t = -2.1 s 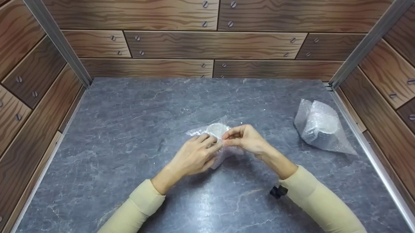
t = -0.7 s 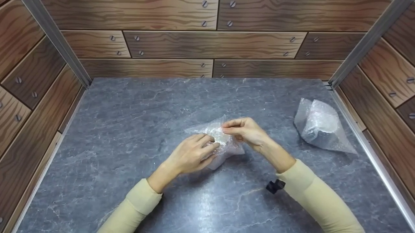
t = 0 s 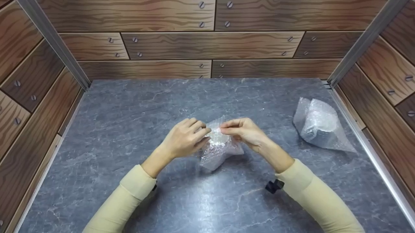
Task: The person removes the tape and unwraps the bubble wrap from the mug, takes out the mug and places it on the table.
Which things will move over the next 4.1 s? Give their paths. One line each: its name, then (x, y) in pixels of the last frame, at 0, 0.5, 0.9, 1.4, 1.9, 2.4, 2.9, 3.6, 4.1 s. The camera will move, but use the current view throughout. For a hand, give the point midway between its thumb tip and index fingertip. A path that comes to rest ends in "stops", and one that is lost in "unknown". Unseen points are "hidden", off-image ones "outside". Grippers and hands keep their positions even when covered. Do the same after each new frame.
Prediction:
left hand: (216, 137) (213, 134) (212, 134) (211, 132) (210, 129) (207, 125) (206, 123) (203, 118) (201, 113)
right hand: (227, 132) (226, 133) (226, 132) (227, 132) (227, 132) (228, 132) (229, 137) (228, 145) (228, 147)

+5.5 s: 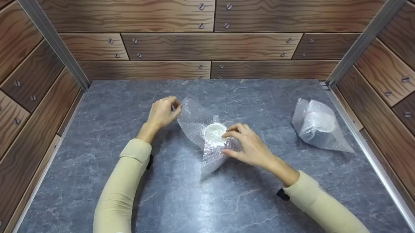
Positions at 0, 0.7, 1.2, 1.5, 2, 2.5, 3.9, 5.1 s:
left hand: (187, 110) (188, 109) (189, 118) (194, 126) (207, 139) (211, 142) stops
right hand: (227, 147) (227, 147) (227, 147) (227, 147) (227, 147) (227, 147) (229, 135) (230, 135)

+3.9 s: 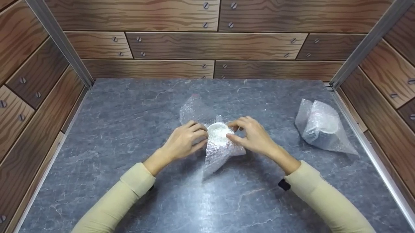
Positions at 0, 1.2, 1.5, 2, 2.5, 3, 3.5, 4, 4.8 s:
right hand: (232, 134) (233, 135) (233, 135) (233, 135) (235, 137) (240, 142) (246, 148) (249, 159) (253, 176)

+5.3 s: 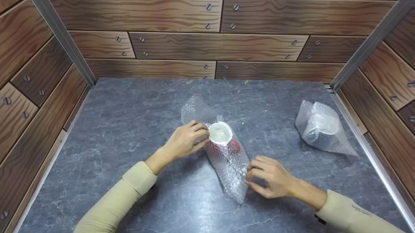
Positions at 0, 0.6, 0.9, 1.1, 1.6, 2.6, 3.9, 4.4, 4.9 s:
left hand: (216, 141) (216, 141) (216, 141) (216, 141) (215, 141) (216, 141) (226, 147) (226, 147) (218, 147)
right hand: (252, 182) (249, 171) (247, 160) (244, 153) (236, 144) stops

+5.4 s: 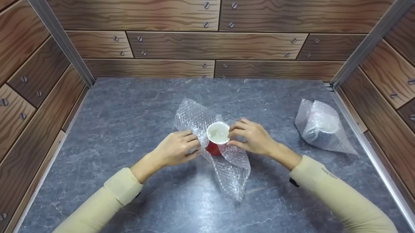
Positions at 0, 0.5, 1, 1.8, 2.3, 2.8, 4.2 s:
left hand: (206, 151) (199, 157) (196, 163) (208, 159) (210, 161) (198, 165) (192, 173)

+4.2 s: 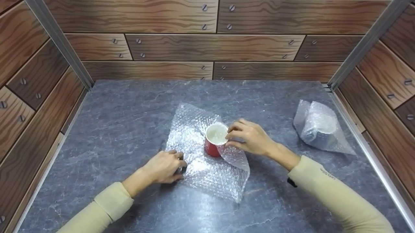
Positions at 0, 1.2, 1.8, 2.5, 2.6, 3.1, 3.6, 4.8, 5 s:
clear bubble wrap sheet: (210, 153) (211, 153) (214, 153) (215, 153) (215, 153) (217, 154) (217, 154) stops
right hand: (232, 145) (242, 141) (253, 140) (259, 145) (259, 145) (264, 141) (258, 146) (261, 155) (264, 155)

